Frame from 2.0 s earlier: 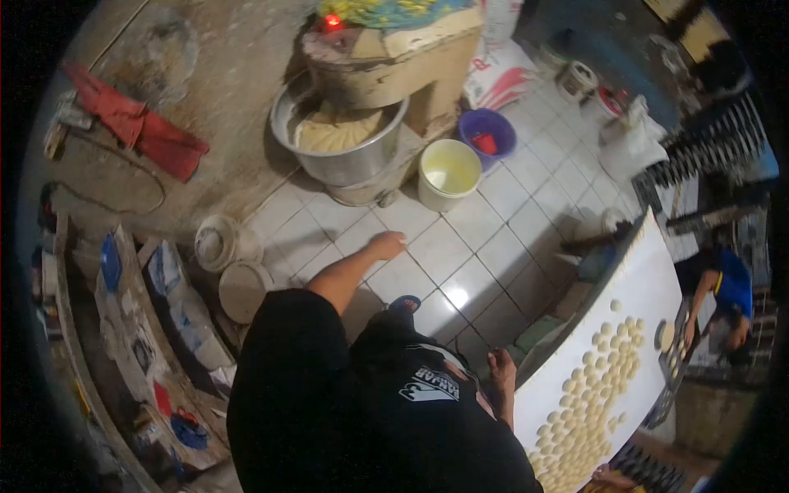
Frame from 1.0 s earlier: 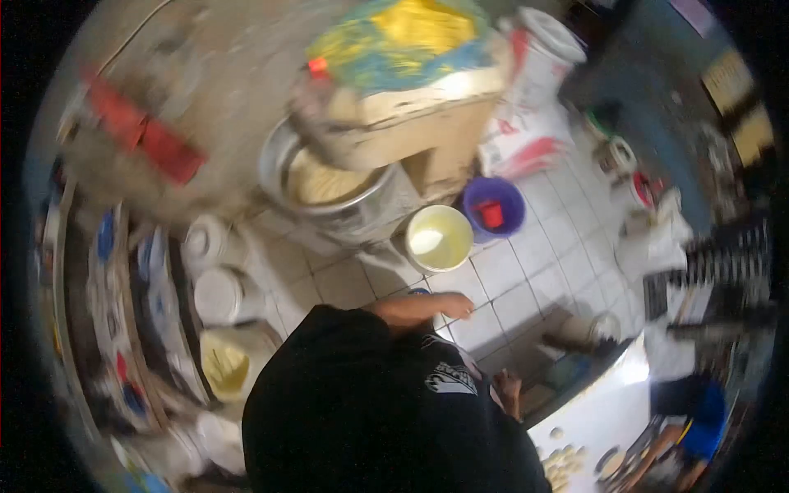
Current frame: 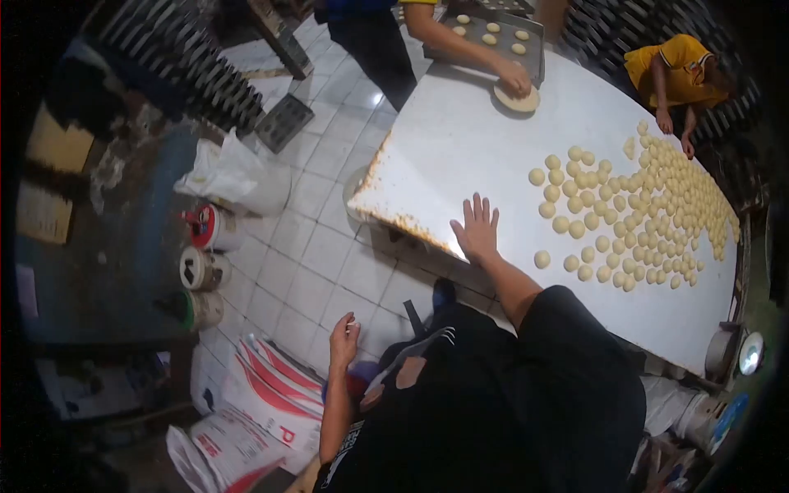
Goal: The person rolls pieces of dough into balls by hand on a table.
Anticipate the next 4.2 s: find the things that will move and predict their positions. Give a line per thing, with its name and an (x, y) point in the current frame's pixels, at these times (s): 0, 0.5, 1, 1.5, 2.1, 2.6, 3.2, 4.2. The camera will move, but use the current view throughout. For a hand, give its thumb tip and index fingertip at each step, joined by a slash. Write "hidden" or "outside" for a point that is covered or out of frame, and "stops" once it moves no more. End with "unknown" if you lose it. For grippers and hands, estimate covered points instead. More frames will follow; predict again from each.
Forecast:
left hand: (358, 324)/(352, 313) (385, 224)/(391, 201) (390, 222)/(404, 195) (388, 226)/(402, 199) (444, 219)/(454, 198) (542, 212)/(545, 205) (461, 199)/(459, 196) (471, 187)/(468, 184)
right hand: (453, 223)/(468, 201) (447, 210)/(466, 193) (439, 223)/(453, 202) (424, 211)/(443, 193) (499, 258)/(501, 257) (561, 221)/(562, 216) (499, 212)/(508, 216) (501, 195)/(511, 199)

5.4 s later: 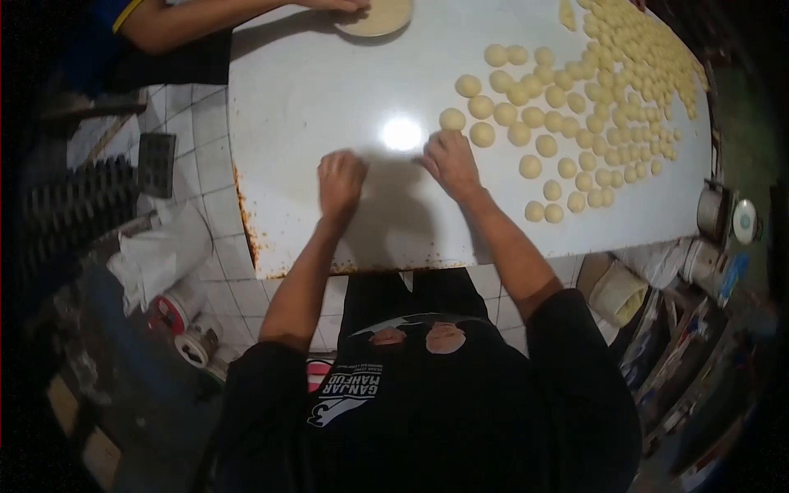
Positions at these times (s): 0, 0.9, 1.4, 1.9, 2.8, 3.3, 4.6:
dough ball: hidden (343, 186) (324, 176) (275, 120) stops
dough ball: hidden hidden (388, 173) (312, 109) stops
left hand: (366, 180)/(359, 177) (365, 211)/(313, 189) (327, 178)/(315, 164) (390, 129)/(389, 103) (365, 186)/(356, 187) (343, 179)/(337, 179) (347, 166)/(340, 162)
right hand: (421, 174)/(432, 164) (421, 179)/(418, 156) (374, 182)/(377, 159) (443, 136)/(441, 124) (373, 169)/(383, 163) (389, 176)/(396, 163) (399, 156)/(403, 144)

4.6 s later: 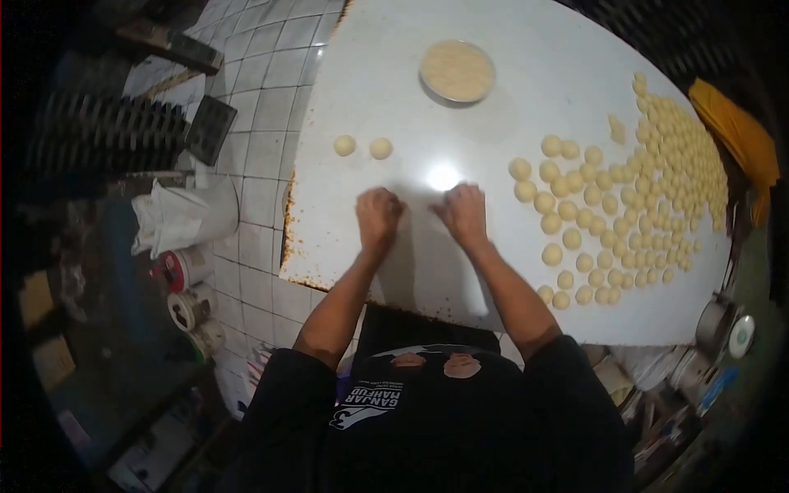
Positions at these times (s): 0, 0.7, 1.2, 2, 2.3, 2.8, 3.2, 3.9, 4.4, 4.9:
dough ball: hidden (428, 233) (429, 220) (430, 200) (430, 214) (438, 173) (412, 128) stops
dough ball: (525, 191) (525, 191) (525, 191) (525, 191) (525, 191) (525, 191) (525, 191) (490, 208) hidden hidden
left hand: (397, 209)/(392, 204) (372, 231)/(362, 203) (375, 245)/(362, 219) (375, 241)/(362, 213) (374, 241)/(362, 211) (370, 243)/(358, 217) (435, 213)/(439, 193) (411, 229)/(398, 215) (422, 233)/(417, 228) (408, 228)/(404, 223)
right hand: (443, 214)/(451, 205) (400, 231)/(403, 216) (410, 218)/(422, 210) (430, 194)/(428, 183) (438, 209)/(441, 192) (418, 183)/(424, 155) (440, 251)/(443, 234) (485, 199)/(493, 191) (450, 189)/(465, 183) (458, 188)/(472, 179)

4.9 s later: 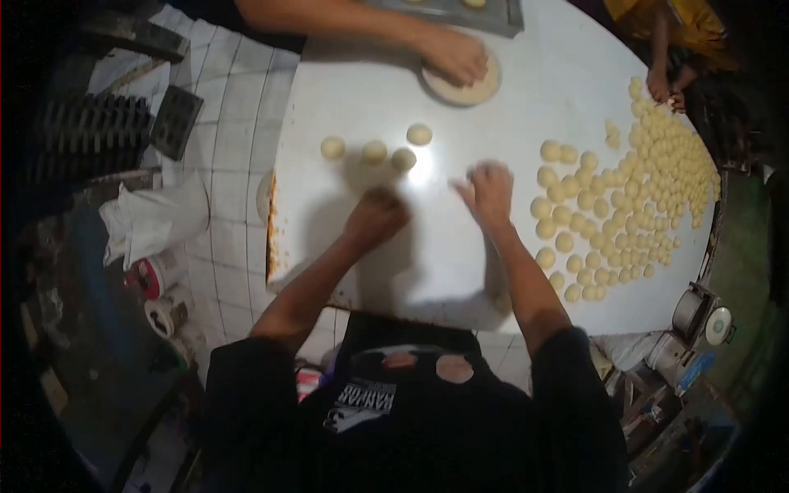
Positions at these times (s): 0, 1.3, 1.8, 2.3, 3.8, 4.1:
dough ball: hidden (467, 164) (418, 136) (418, 136) (438, 144) hidden
left hand: (402, 237)/(398, 232) (387, 241)/(387, 228) (388, 260)/(380, 224) (382, 255)/(376, 225) (361, 118)/(365, 100) (371, 213)/(367, 209)
right hand: (455, 195)/(469, 187) (455, 170)/(458, 155) (409, 231)/(417, 224) (432, 216)/(442, 209) (416, 147)/(426, 137) (416, 204)/(428, 195)

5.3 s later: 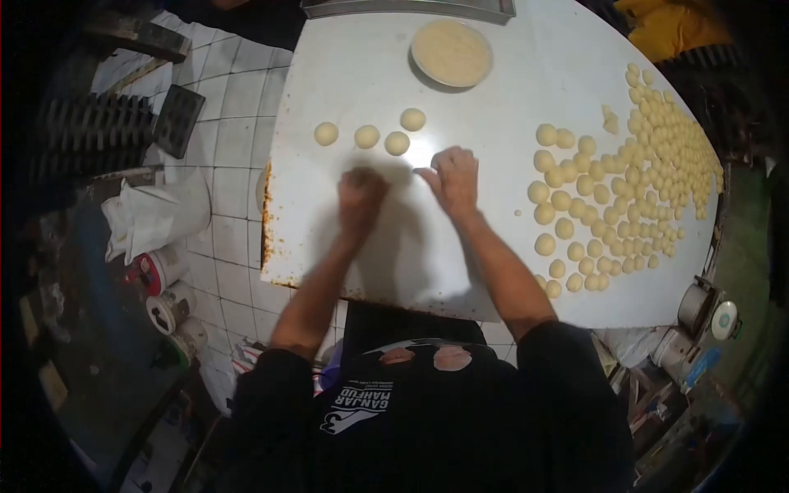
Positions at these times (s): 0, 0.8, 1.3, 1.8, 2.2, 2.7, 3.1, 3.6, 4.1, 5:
dough ball: hidden hidden (352, 212) (313, 107) (331, 99) stops
dough ball: hidden hidden (444, 214) (383, 103) (371, 109) stops
dough ball: (545, 244) (545, 244) (545, 244) (545, 244) (545, 244) (547, 248) (369, 258) hidden hidden hidden
dough ball: hidden hidden hidden hidden hidden hidden (552, 221) (489, 235) (424, 249) (434, 200)
left hand: (385, 200)/(380, 195) (368, 219)/(363, 208) (366, 231)/(338, 203) (325, 118)/(314, 97) (437, 172)/(439, 153) (546, 260)/(557, 252) (384, 259)/(378, 249) (378, 251)/(374, 247) (357, 249)/(357, 241) (366, 233)/(364, 229)
right hand: (428, 203)/(436, 196) (439, 184)/(437, 177) (441, 222)/(453, 196) (360, 113)/(373, 94) (476, 269)/(480, 261) (604, 274)/(608, 267) (559, 230)/(566, 224) (398, 249)/(406, 245) (407, 254)/(419, 243) (420, 237)/(433, 237)

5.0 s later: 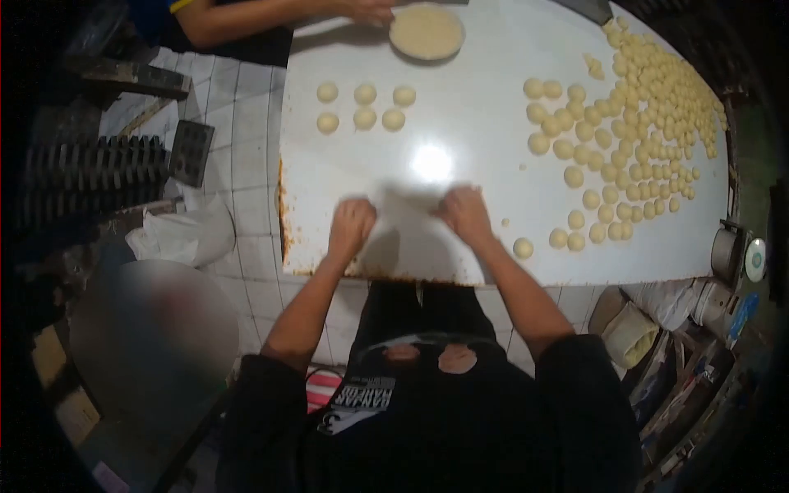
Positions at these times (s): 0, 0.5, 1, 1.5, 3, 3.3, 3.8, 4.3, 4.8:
dough ball: hidden hidden hidden hidden hidden hidden (415, 207) (424, 207) (433, 91)
dough ball: (437, 164) (436, 129) (419, 123) stops
left hand: (378, 207)/(375, 203) (395, 203)/(397, 193) (389, 124)/(390, 100) (395, 149)/(394, 132) (361, 259)/(355, 240) (348, 275)/(341, 258) (351, 271)/(349, 253) (364, 231)/(362, 213) (506, 158)/(513, 141)
right hand: (430, 203)/(442, 201) (413, 137)/(427, 131) (393, 196)/(404, 186) (418, 205)/(426, 196) (412, 188)/(420, 183) (404, 186)/(411, 177) (420, 189)/(413, 174) (424, 207)/(426, 185) (532, 181)/(537, 169)

